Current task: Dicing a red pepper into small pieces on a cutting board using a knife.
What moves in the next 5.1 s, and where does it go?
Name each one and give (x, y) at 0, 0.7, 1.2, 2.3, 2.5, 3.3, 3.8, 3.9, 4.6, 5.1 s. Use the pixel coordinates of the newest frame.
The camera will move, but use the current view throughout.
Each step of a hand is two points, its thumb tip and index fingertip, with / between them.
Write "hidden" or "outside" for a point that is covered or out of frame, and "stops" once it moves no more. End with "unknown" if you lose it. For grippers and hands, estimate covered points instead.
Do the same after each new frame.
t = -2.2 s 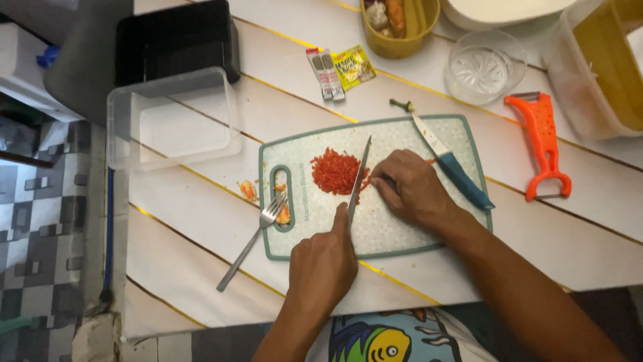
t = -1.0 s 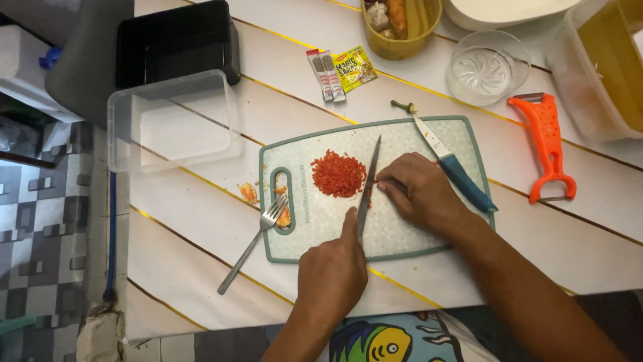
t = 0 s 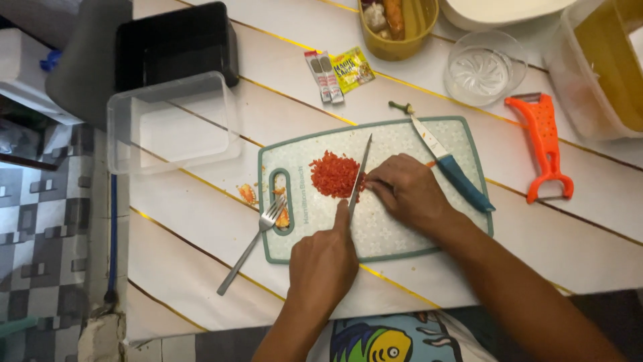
large steel kitchen knife: (355, 197) (350, 200) (348, 199) (323, 189) (316, 190) (312, 208) (313, 211) (312, 212) (304, 202) (300, 208)
blue-handled paring knife: (448, 164) (448, 164) (448, 164) (448, 164) (448, 164) (448, 164) (448, 164) (448, 164) (448, 164) (441, 149)
left hand: (338, 244)/(342, 202) (340, 238)/(340, 205) (342, 229)/(342, 200) (306, 232)/(311, 197) (286, 231)/(295, 199) (285, 219)/(292, 211) (279, 220)/(289, 217) (282, 222)/(290, 218) (272, 241)/(282, 225) (294, 253)/(294, 240)
right hand: (366, 183)/(368, 183) (384, 182)/(382, 174) (377, 179)/(374, 170) (364, 207)/(362, 181) (344, 235)/(341, 214) (332, 221)/(323, 189) (359, 218)/(353, 187) (351, 220)/(343, 190) (408, 165)/(390, 148) (418, 168)/(421, 172)

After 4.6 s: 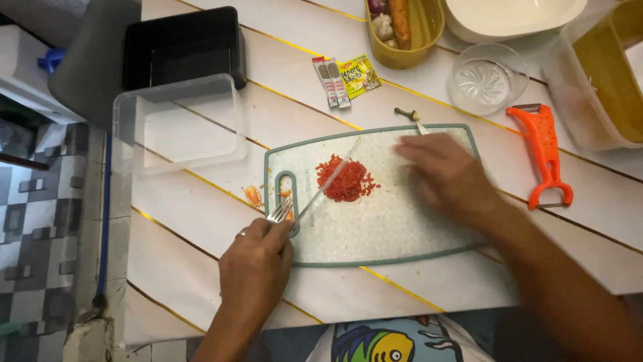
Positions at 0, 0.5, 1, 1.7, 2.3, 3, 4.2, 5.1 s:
large steel kitchen knife: (310, 202) (307, 208) (331, 219) (360, 207) (361, 207) (363, 208) (369, 210) (373, 207)
blue-handled paring knife: (423, 131) (446, 153) (455, 170) stops
left hand: (278, 240)/(288, 224) (301, 252)/(301, 239) (326, 259)/(321, 236) (346, 267)/(353, 212) (344, 274)/(354, 214) (349, 271)/(358, 214) (355, 270)/(363, 213) (358, 268)/(367, 209)
right hand: (414, 167)/(397, 151) (423, 171)/(425, 175) (387, 196)/(381, 186) (378, 188)/(375, 189) (381, 188)/(377, 191) (381, 189)/(376, 190) (384, 189)/(382, 190) (387, 188)/(385, 189)

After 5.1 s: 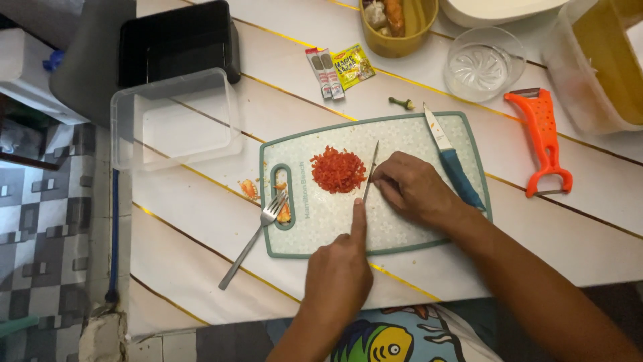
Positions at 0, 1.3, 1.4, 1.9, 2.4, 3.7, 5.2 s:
large steel kitchen knife: (365, 199) (331, 213) (326, 212) (314, 217) (302, 219) (287, 227) (275, 221)
pile of diced red pepper: (339, 170) (339, 170) (339, 170) (339, 170) (339, 170) (321, 178) (333, 173)
left hand: (350, 259)/(358, 201) (307, 246)/(315, 222) (302, 236)/(309, 219) (286, 239)/(298, 226) (281, 254)/(289, 232) (285, 257)/(281, 241) (271, 251)/(270, 237)
right hand: (379, 180)/(377, 181) (383, 177)/(370, 178) (376, 192)/(359, 192) (371, 193)/(341, 187) (366, 192)/(364, 152) (313, 193)/(307, 175) (361, 167)/(358, 155)

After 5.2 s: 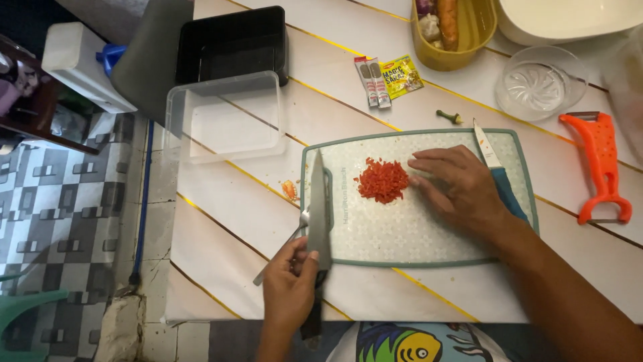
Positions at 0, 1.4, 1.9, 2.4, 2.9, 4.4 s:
large steel kitchen knife: (318, 223) (339, 225) stops
clear rectangular plastic container: (225, 119) (225, 119) (225, 119) (225, 119) (225, 119) (317, 109)
left hand: (314, 252)/(311, 239) (335, 255)/(329, 234) (340, 253)/(334, 226) (336, 254)/(329, 227) stops
right hand: (412, 178)/(410, 165) (376, 184)/(377, 163) (338, 173)/(332, 159) (393, 218)/(400, 154) (304, 147)/(288, 129) (378, 142)/(377, 124)

